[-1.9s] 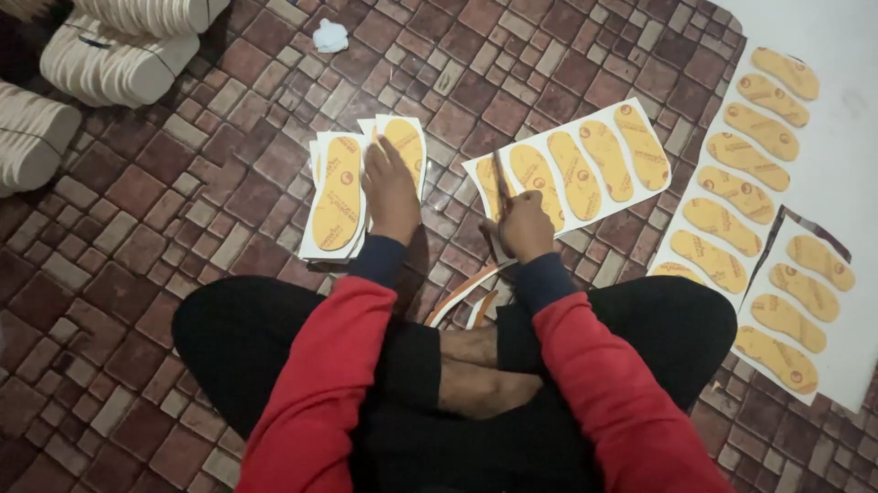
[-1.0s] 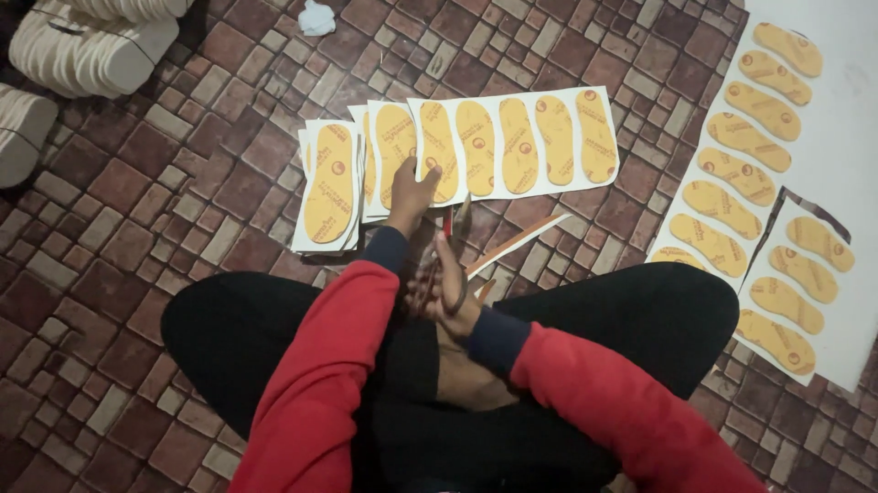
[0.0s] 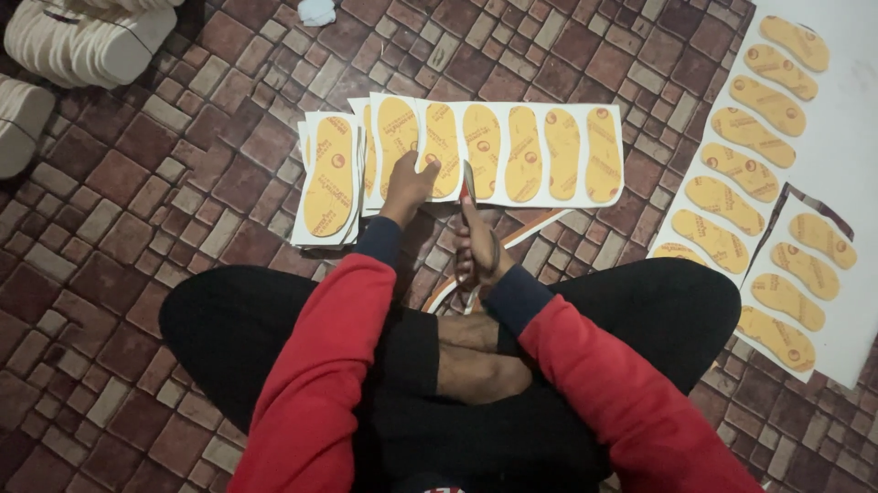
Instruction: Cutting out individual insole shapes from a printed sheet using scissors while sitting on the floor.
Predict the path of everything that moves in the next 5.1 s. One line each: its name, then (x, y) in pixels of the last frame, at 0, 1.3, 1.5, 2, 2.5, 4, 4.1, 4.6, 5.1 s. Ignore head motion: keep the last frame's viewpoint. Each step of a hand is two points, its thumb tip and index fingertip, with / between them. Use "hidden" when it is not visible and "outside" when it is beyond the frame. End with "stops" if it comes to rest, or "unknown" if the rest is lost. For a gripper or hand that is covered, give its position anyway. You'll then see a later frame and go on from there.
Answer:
red-bladed scissors: (468, 212) (478, 199) (484, 194) (497, 189) (501, 178) (463, 223) (466, 222) (471, 208) (478, 204)
short strip of yellow insoles: (521, 153) (527, 173) (533, 179) (556, 180) (533, 158) (508, 153) (510, 152) (514, 161) (516, 169)
left hand: (439, 161)/(415, 154) (446, 183)/(422, 178) (450, 198)/(432, 188) (392, 174)/(385, 164) (479, 194)/(466, 200) (449, 163)/(433, 155) (450, 165)/(433, 157) (456, 171)/(436, 167) (457, 175)/(436, 171)
right hand: (464, 194)/(462, 235) (459, 168)/(461, 214) (460, 167)/(458, 216) (480, 210)/(504, 207) (482, 200)/(494, 194) (451, 212)/(450, 248) (453, 211)/(450, 250) (470, 190)/(455, 228) (478, 182)/(463, 222)

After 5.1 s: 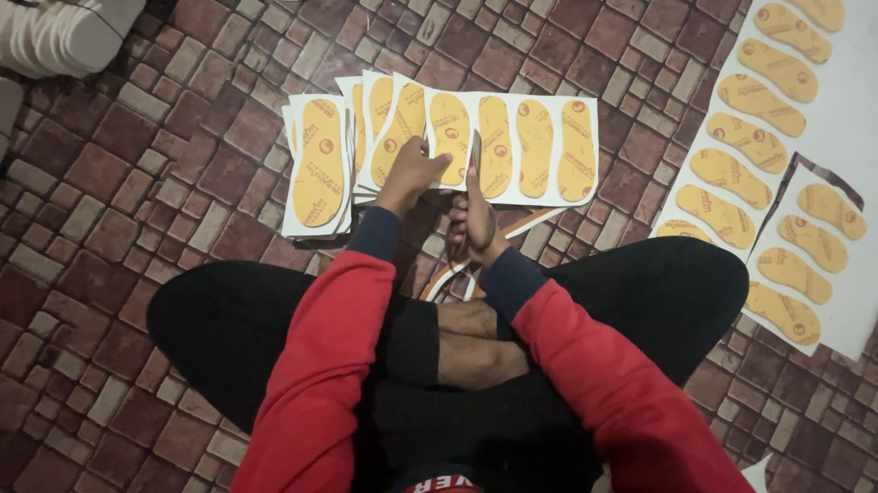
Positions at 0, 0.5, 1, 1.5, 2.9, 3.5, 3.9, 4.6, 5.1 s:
red-bladed scissors: (475, 185) (481, 174) (488, 169) (495, 165) (464, 223) (453, 222) (456, 211) stops
short strip of yellow insoles: (513, 147) (517, 154) (525, 167) (540, 182) (482, 129) (479, 119) (474, 119) (476, 123) (473, 129)
cut yellow insole piece: hidden hidden hidden (430, 141) (405, 133) stops
left hand: (452, 155)/(430, 152) (446, 159)/(429, 154) (447, 169)/(428, 161) (427, 161)/(410, 151) (427, 140)/(424, 139) (436, 138)/(419, 130) (436, 139)/(413, 129) (435, 142)/(413, 130) (429, 140)/(407, 127)
right hand: (474, 162)/(459, 205) (478, 155)/(471, 196) (475, 153)/(480, 193) (470, 162)/(478, 199) (456, 183)/(468, 159) (442, 217)/(422, 248) (449, 197)/(426, 230) (456, 197)/(450, 232) (452, 187)/(452, 226)

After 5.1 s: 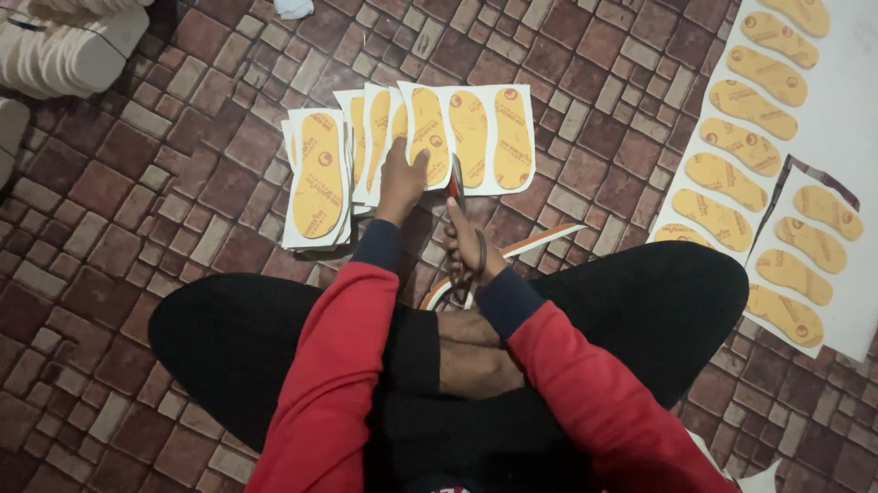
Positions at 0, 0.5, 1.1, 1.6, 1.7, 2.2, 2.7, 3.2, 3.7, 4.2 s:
red-bladed scissors: (457, 212) (462, 202) (462, 200) (463, 200) (463, 201) (471, 188) (473, 192) (495, 188) (493, 185) (511, 187)
short strip of yellow insoles: (469, 137) (473, 147) (474, 157) (475, 167) (475, 168) (486, 181) (486, 182) (512, 195) (512, 193) (483, 152)
cut yellow insole piece: hidden hidden hidden hidden hidden hidden hidden (396, 138) (416, 147) (416, 147)
left hand: (426, 149)/(404, 137) (430, 154)/(407, 143) (435, 163)/(410, 149) (443, 173)/(418, 156) (440, 173)/(415, 157) (454, 185)/(433, 167) (442, 185)/(420, 171) (404, 169)/(384, 151) (456, 184)/(445, 185) (436, 156)/(436, 148)
right hand: (450, 194)/(450, 233) (457, 182)/(456, 224) (451, 187)/(454, 229) (452, 184)/(455, 225) (451, 185)/(455, 226) (467, 167)/(448, 208) (465, 167)/(461, 211) (470, 189)/(491, 201) (473, 215)/(494, 208) (473, 186)/(473, 208)

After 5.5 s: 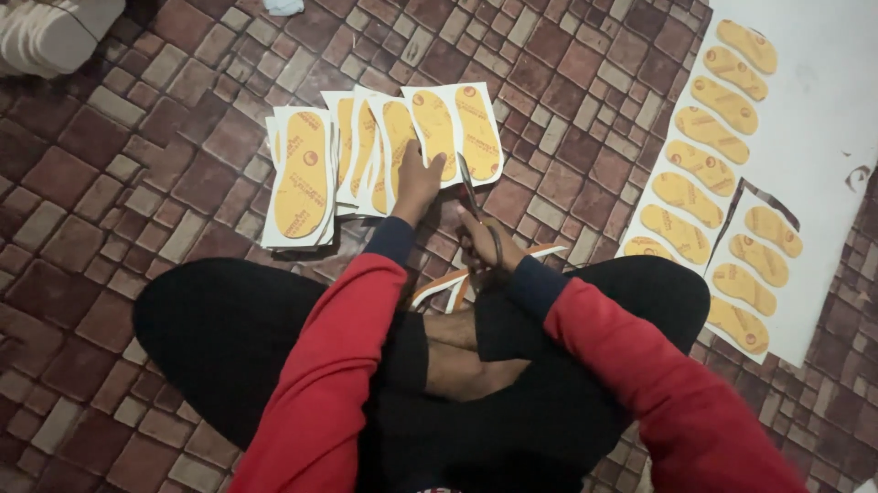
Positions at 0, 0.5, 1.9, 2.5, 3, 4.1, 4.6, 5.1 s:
red-bladed scissors: (473, 208) (476, 202) (485, 193) (492, 184) (500, 179) (628, 142) (629, 192) (635, 181)
short strip of yellow insoles: (454, 133) (466, 143) (473, 154) (479, 159) (502, 190) hidden hidden hidden
long strip of yellow insoles: (708, 151) (708, 151) (708, 151) (708, 151) (708, 151) (708, 151) (732, 122) (732, 123)
cut yellow insole piece: hidden hidden hidden hidden (454, 168) (406, 139) stops
left hand: (444, 153)/(424, 144) (451, 161)/(430, 156) (455, 172)/(434, 167) (454, 173)/(440, 174) (449, 185)/(434, 176) (392, 177)/(380, 116) (497, 199)/(501, 181) (482, 203)/(485, 186)
right hand: (453, 208)/(457, 242) (466, 184)/(463, 222) (488, 168)/(476, 206) (488, 163)/(483, 203) (493, 161)/(491, 200) (616, 158)/(629, 159) (639, 229)/(648, 206) (642, 227)/(650, 202)

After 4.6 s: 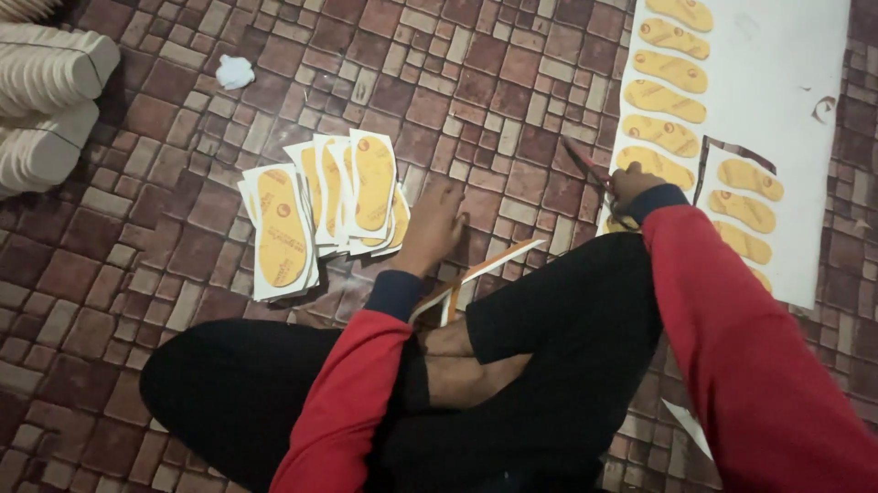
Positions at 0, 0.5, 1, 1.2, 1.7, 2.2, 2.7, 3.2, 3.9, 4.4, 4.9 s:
red-bladed scissors: (598, 178) (600, 167) (595, 159) (573, 141) (495, 156) (511, 159) (506, 159) stops
long strip of yellow insoles: (664, 99) (662, 100) (656, 97) (633, 107) (593, 103) (580, 113) stops
fanned stack of cut insoles: (354, 193) (354, 193) (354, 193) (354, 193) (354, 193) (354, 193) (345, 190) (340, 187) (363, 190) (400, 192) (423, 199)
left hand: (466, 215)/(466, 197) (456, 220)/(455, 204) (456, 220)/(456, 202) (457, 217)/(456, 203) (457, 219)/(455, 205) (434, 210)/(433, 185) (401, 214)/(362, 165) (371, 183)/(342, 161) (396, 194)/(339, 169) (424, 208)/(372, 169) (412, 203)/(410, 182)
right hand: (616, 211)/(620, 187) (618, 208)/(620, 183) (616, 191)/(617, 180) (588, 174)/(594, 162) (508, 179)/(516, 168) (520, 184)/(533, 168) (517, 178)/(524, 166) stops

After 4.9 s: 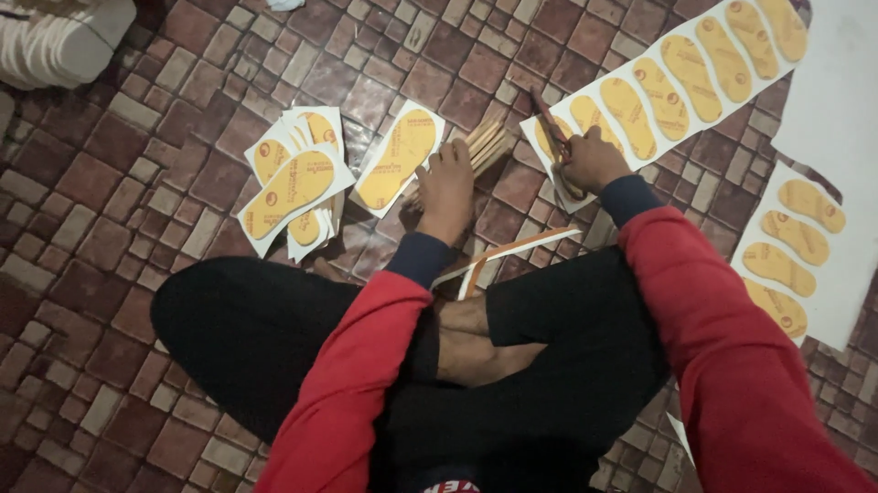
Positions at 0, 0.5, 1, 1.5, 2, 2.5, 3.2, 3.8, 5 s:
red-bladed scissors: (553, 137) (553, 135) (550, 143) (546, 156) stops
fanned stack of cut insoles: (464, 164) (437, 153) (441, 161) (426, 152) (410, 164) (406, 176) (282, 125) (274, 153) (295, 148)
single cut yellow insole: (294, 194) (294, 194) (294, 194) (294, 194) (294, 194) (294, 194) (192, 233) (237, 169) hidden
left hand: (451, 166)/(454, 143) (453, 181)/(414, 140) (463, 188)/(408, 149) (461, 160)/(428, 155) (292, 163)/(291, 170) (322, 124)/(308, 126) (190, 185)/(173, 188) (249, 196)/(200, 184) (286, 125)/(232, 160)
right hand: (567, 164)/(572, 153) (564, 166)/(572, 151) (548, 161)/(569, 146) (427, 143)/(414, 157) (406, 163)/(404, 170) (392, 176)/(399, 177) (271, 118)/(275, 130) (274, 147)/(291, 142) (257, 140)/(304, 145)

